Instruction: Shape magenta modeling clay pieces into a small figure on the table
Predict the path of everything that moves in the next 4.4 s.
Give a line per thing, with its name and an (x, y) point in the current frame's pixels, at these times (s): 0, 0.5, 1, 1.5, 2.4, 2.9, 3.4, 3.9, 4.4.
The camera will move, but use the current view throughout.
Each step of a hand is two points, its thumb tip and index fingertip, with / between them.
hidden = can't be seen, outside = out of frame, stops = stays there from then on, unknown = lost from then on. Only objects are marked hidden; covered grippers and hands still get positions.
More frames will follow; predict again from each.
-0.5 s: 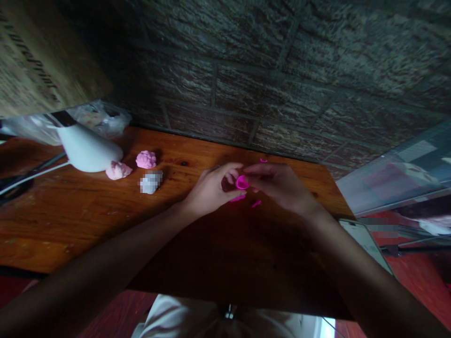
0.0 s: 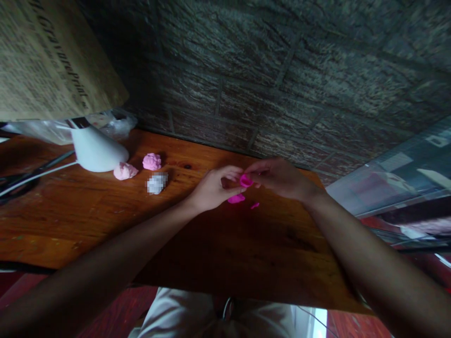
small magenta clay bowl: (245, 180) (244, 181) (246, 180) (250, 165) (249, 170) (255, 173) (251, 185) stops
left hand: (246, 189)/(247, 176) (247, 191)/(246, 182) (246, 191)/(247, 170) (239, 184)/(240, 170) (239, 183)/(241, 173) (243, 171)/(246, 159) (253, 192)/(255, 183) (255, 191)/(254, 183) (252, 185)/(250, 173)
right hand: (245, 178)/(242, 182) (247, 186)/(245, 188) (247, 177)/(241, 178) (251, 162)/(246, 164) (249, 168)/(245, 167) (250, 175)/(249, 173) (248, 188)/(247, 188) (255, 189)/(254, 176) (253, 183)/(252, 175)

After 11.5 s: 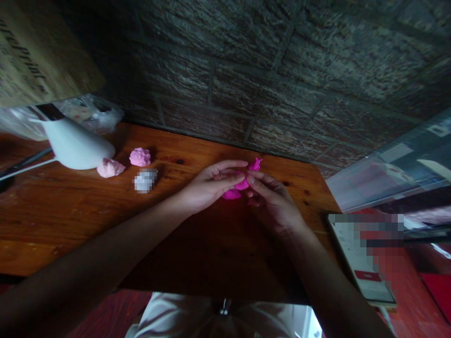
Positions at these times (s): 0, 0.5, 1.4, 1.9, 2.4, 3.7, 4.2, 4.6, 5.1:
small magenta clay bowl: (242, 182) (242, 183) (241, 183) (243, 184) (244, 179) (242, 164) stops
left hand: (248, 180)/(248, 165) (248, 181)/(248, 167) (246, 178)/(247, 168) (243, 180)/(246, 171) (245, 184)/(247, 175) (227, 165)/(227, 162) stops
right hand: (247, 177)/(247, 175) (248, 179)/(246, 176) (252, 176)/(242, 181) (249, 183)/(246, 177) (250, 184)/(251, 175) (241, 163)/(241, 164) (242, 165)/(242, 166) stops

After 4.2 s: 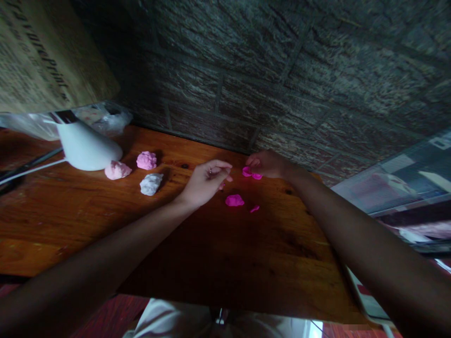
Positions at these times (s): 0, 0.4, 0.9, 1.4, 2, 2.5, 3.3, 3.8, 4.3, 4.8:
small magenta clay bowl: (247, 172) (249, 170) (249, 171) (246, 170) (245, 171) (241, 175) (248, 185) (248, 187) (250, 172) (249, 172)
left hand: (231, 172)/(231, 170) (230, 173)/(232, 170) (230, 172)/(232, 170) (226, 173)/(231, 171) (225, 172)/(230, 171) (233, 174)/(235, 172) (248, 190)/(251, 177) (248, 190)/(250, 177) (231, 171)/(234, 167) (228, 170)/(232, 167)
right hand: (245, 172)/(245, 172) (246, 170)/(248, 175) (248, 171)/(246, 174) (249, 169)/(246, 171) (249, 176)/(242, 172) (244, 180)/(245, 171) (252, 189)/(250, 179) (251, 190)/(249, 180) (250, 175)/(250, 168) (250, 176)/(243, 173)

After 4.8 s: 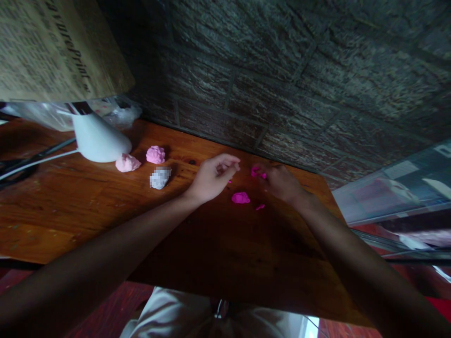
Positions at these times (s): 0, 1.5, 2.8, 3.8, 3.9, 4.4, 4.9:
left hand: (237, 167)/(240, 164) (234, 167)/(238, 162) (233, 168)/(239, 164) (254, 172)/(255, 171) (254, 173)/(254, 173) (255, 173)/(256, 174) (256, 176)/(257, 174)
right hand: (256, 175)/(250, 171) (257, 179)/(249, 168) (269, 175)/(264, 177) (268, 178)/(267, 173) (264, 174)/(263, 172) (262, 175)/(259, 173) (263, 176)/(259, 172)

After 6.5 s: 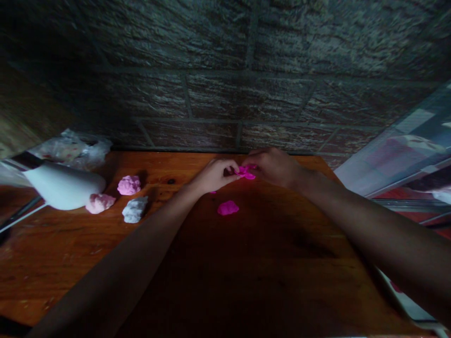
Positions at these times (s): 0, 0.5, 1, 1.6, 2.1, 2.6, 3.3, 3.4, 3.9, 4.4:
left hand: (240, 177)/(240, 176) (241, 177)/(240, 177) (240, 177)/(241, 175) (240, 178)/(234, 171) (240, 177)/(239, 174) (240, 177)/(240, 176) (238, 179)/(240, 175) (238, 180)/(239, 174) (246, 159)/(247, 162) (248, 165)/(250, 165)
right hand: (249, 168)/(243, 173) (246, 171)/(242, 176) (251, 167)/(246, 166) (242, 170)/(239, 173) (242, 171)/(244, 174) (245, 173)/(245, 175) (250, 168)/(243, 157) (252, 169)/(251, 146) (251, 174)/(250, 170) (251, 173)/(249, 169)

